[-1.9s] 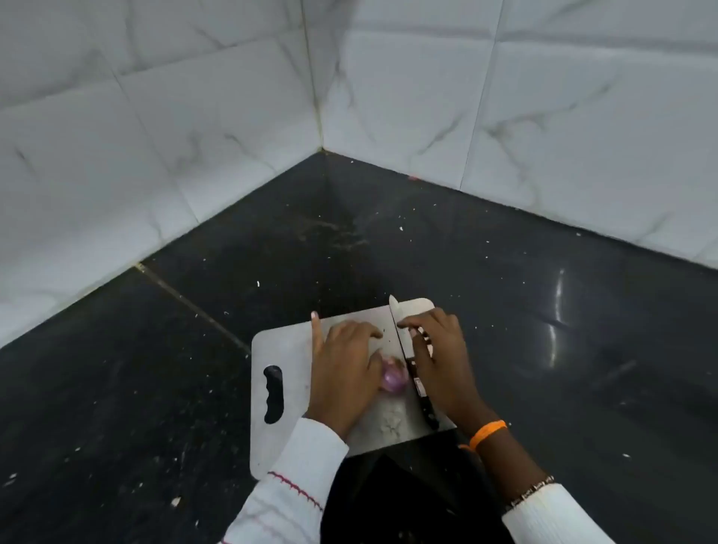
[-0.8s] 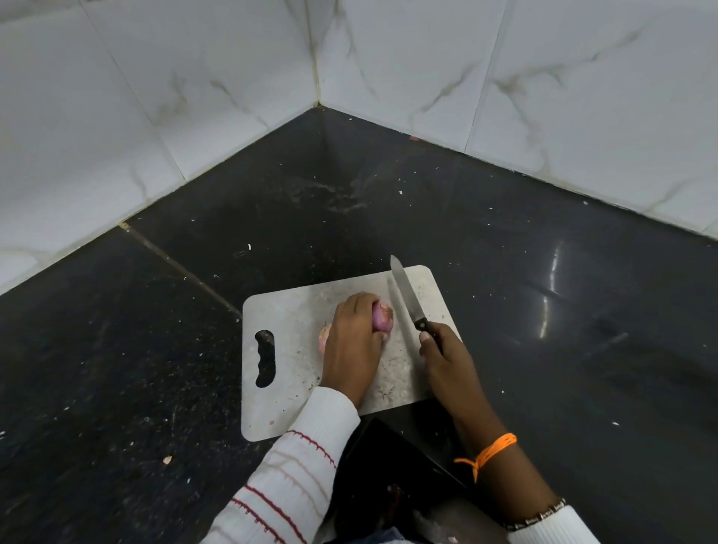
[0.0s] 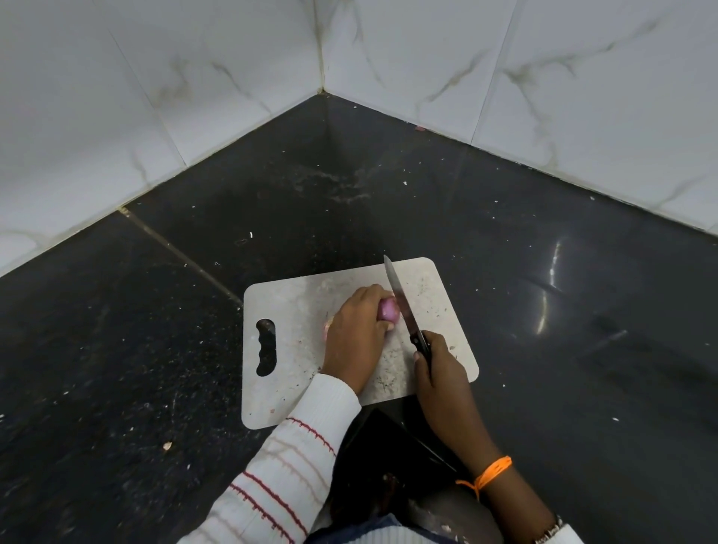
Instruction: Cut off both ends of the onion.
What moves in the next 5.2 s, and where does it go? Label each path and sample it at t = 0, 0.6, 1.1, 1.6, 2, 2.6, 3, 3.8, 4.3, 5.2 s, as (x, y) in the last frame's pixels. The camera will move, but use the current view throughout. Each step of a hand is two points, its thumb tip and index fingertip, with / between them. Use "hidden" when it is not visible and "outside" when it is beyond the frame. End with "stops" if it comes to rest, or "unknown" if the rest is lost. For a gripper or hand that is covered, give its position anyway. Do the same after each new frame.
small red onion: (387, 310) (388, 310) (388, 308) (386, 305) (388, 303) (387, 305) (390, 302) (386, 308) (388, 306) (386, 291)
black-handled knife: (407, 314) (412, 317) (404, 310) (402, 309) (396, 293) (396, 297) (396, 294) (407, 269) (394, 260) (409, 273)
left hand: (395, 312)/(388, 291) (394, 313)/(388, 290) (391, 310)/(387, 287) (387, 305)/(387, 286) (389, 304)/(387, 286) (388, 304)/(390, 294) (391, 301)/(391, 295) (391, 311)/(385, 292) (391, 302)/(383, 276) (386, 284)/(386, 272)
right hand: (416, 349)/(409, 335) (419, 344)/(411, 339) (418, 345)/(409, 331) (425, 349)/(409, 329) (417, 330)/(406, 312) (413, 327)/(406, 318) (414, 329)/(408, 318) (399, 304)/(403, 293) (410, 292)/(404, 274) (412, 302)/(406, 292)

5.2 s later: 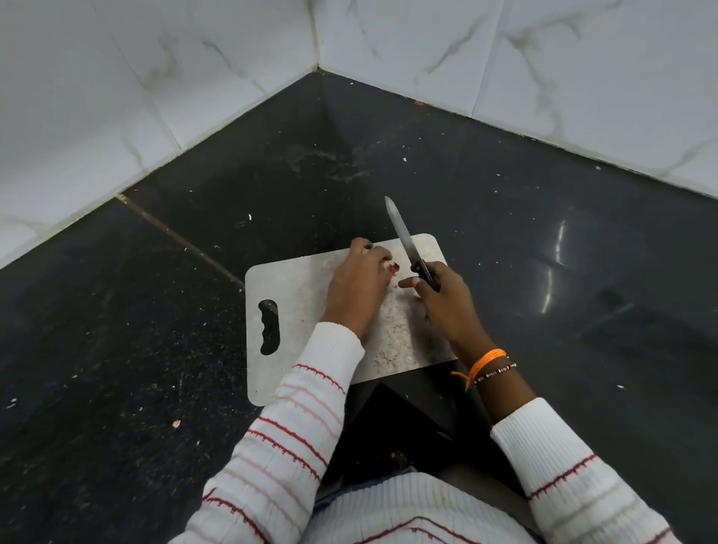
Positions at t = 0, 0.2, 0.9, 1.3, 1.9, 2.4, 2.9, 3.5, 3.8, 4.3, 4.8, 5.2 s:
small red onion: (388, 267) (383, 268) (379, 270) (378, 273) (373, 273) (374, 275) (370, 273) (370, 271) (374, 272) (366, 266) stops
black-handled knife: (411, 248) (418, 254) (401, 273) (395, 270) (389, 267) (395, 276) (402, 264) (395, 257) (402, 257) (392, 261) (385, 264) (378, 259)
left hand: (388, 260)/(388, 249) (384, 270)/(375, 239) (382, 274)/(374, 247) (381, 274)/(375, 251) (375, 280)/(369, 255) (378, 281)/(371, 257) (376, 283)/(364, 260) (371, 271)/(363, 251) (368, 267)/(370, 248) (371, 266)/(359, 247) (377, 261)/(362, 243) (367, 266)/(356, 248)
right hand: (414, 277)/(408, 268) (425, 280)/(416, 280) (410, 302)/(412, 291) (412, 305)/(406, 296) (406, 303)/(398, 290) (408, 306)/(400, 297) (412, 289)/(409, 281) (416, 283)/(414, 285) (417, 277)/(407, 285) (413, 284)/(409, 294) (408, 300)/(407, 292) (396, 297)/(393, 287)

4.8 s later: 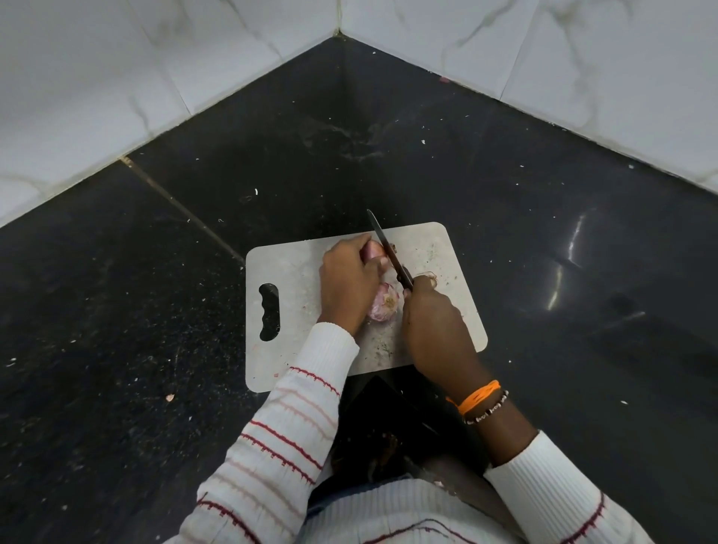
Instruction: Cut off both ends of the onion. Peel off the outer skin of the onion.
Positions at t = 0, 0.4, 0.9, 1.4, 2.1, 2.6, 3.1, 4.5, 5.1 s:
small red onion: (374, 254) (371, 255) (370, 255) (369, 249) (377, 264) (393, 267) (390, 265) (376, 273) (379, 273)
black-handled knife: (392, 255) (384, 249) (388, 249) (387, 244) (400, 280) stops
left hand: (383, 251)/(369, 230) (372, 255)/(363, 235) (368, 255)/(358, 234) (378, 250)/(369, 230) (393, 267)/(378, 242) (392, 255)/(392, 262) (379, 245)/(396, 259) (397, 294)/(373, 260) (402, 291)/(375, 257)
right hand: (411, 295)/(412, 286) (400, 290)/(397, 280) (409, 284)/(407, 284) (407, 264)/(405, 246) (403, 255)/(394, 250) (421, 272)/(419, 262) (421, 253)/(415, 250) (402, 269)/(394, 256) (400, 270)/(399, 269)

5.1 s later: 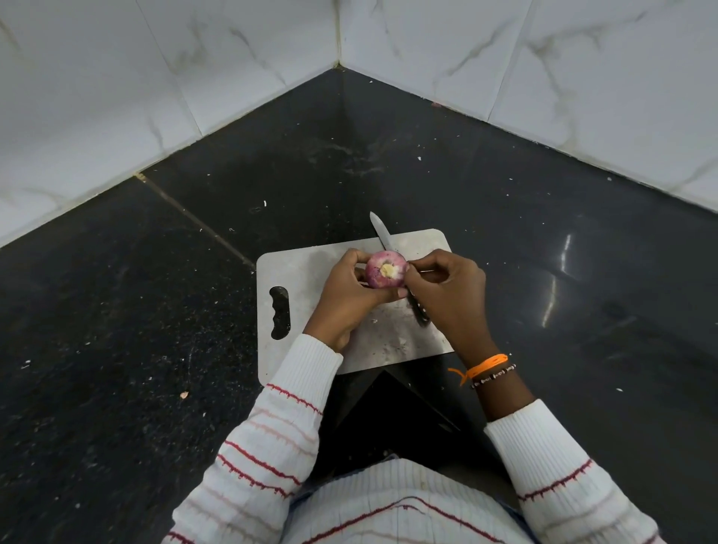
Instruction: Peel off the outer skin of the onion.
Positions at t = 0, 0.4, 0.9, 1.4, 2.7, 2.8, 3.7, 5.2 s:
small red onion: (386, 270) (390, 268) (386, 261) (405, 273) (393, 266) (392, 265) (388, 262) (394, 253)
left hand: (408, 286)/(382, 256) (408, 284)/(389, 254) (399, 275)/(381, 246) (389, 269)/(390, 243) (403, 269)/(387, 243) (401, 269)/(386, 242) (401, 272)/(380, 241) (394, 258)/(401, 254)
right hand: (406, 266)/(405, 265) (417, 267)/(416, 269) (438, 277)/(418, 259) (416, 281)/(408, 253) (414, 265)/(412, 268) (412, 263)/(411, 268) (415, 254)/(409, 257) (413, 241)/(407, 239)

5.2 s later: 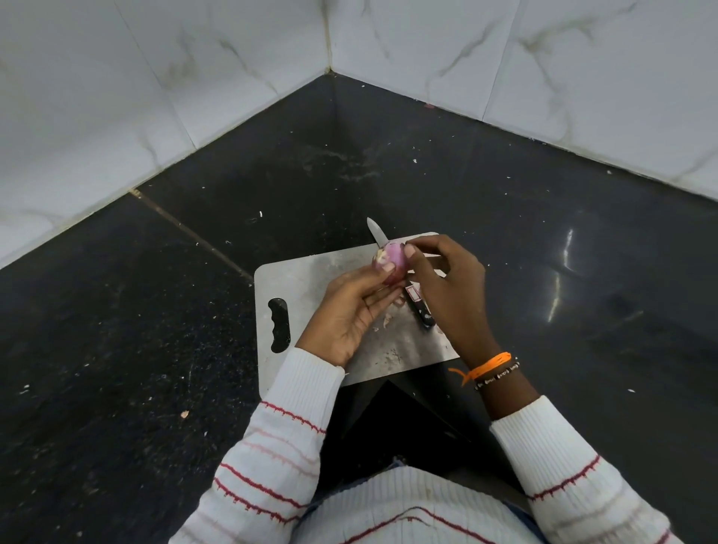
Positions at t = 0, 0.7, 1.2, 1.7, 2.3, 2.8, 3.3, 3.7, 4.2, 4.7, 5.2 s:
small red onion: (392, 260) (389, 262) (387, 268) (386, 269) (383, 266) (393, 271) (393, 266) (398, 275) (394, 270) (388, 273) (386, 272)
left hand: (391, 265)/(399, 261) (390, 269)/(395, 263) (395, 278)/(385, 254) (397, 281)/(384, 258) (395, 277)/(380, 256) (401, 279)/(391, 263) (400, 276)/(387, 259) (401, 282)/(394, 267) (408, 281)/(390, 260) (404, 280)/(379, 261) (402, 275)/(375, 258)
right hand: (410, 247)/(404, 245) (419, 250)/(406, 249) (406, 258)/(403, 259) (403, 264)/(404, 265) (405, 260)/(402, 255) (418, 257)/(415, 261) (431, 277)/(423, 279) (416, 261)/(410, 252) (423, 258)/(422, 244) (411, 262)/(408, 262) (409, 265)/(406, 265)

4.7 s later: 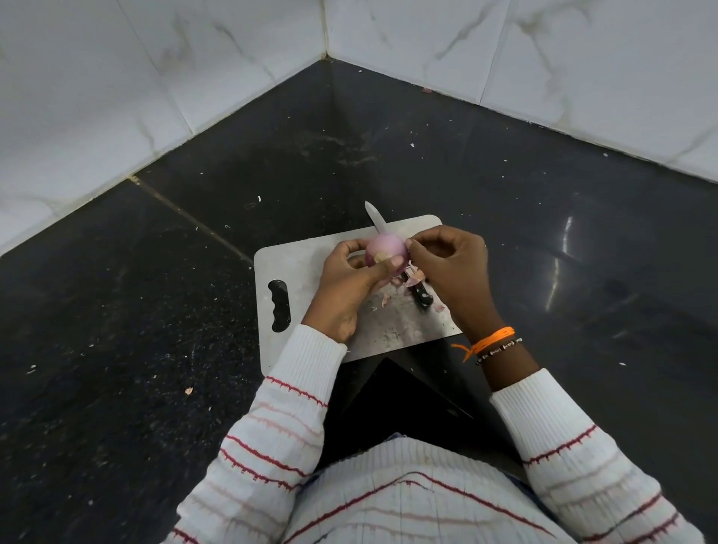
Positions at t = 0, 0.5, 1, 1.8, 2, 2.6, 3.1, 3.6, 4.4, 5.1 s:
left hand: (401, 258)/(377, 241) (399, 254)/(373, 238) (402, 251)/(373, 234) (406, 255)/(380, 237) (393, 248)/(378, 234) (387, 255)/(385, 241) (399, 263)/(394, 229) (394, 263)/(380, 237) (394, 259)/(385, 240) (389, 250)/(401, 249)
right hand: (408, 241)/(405, 241) (406, 244)/(403, 244) (414, 237)/(406, 244) (416, 246)/(413, 249) (421, 251)/(418, 257) (403, 246)/(401, 242) (415, 257)/(408, 254) (410, 244)/(403, 236) (410, 250)/(406, 250) (418, 250)/(411, 232)

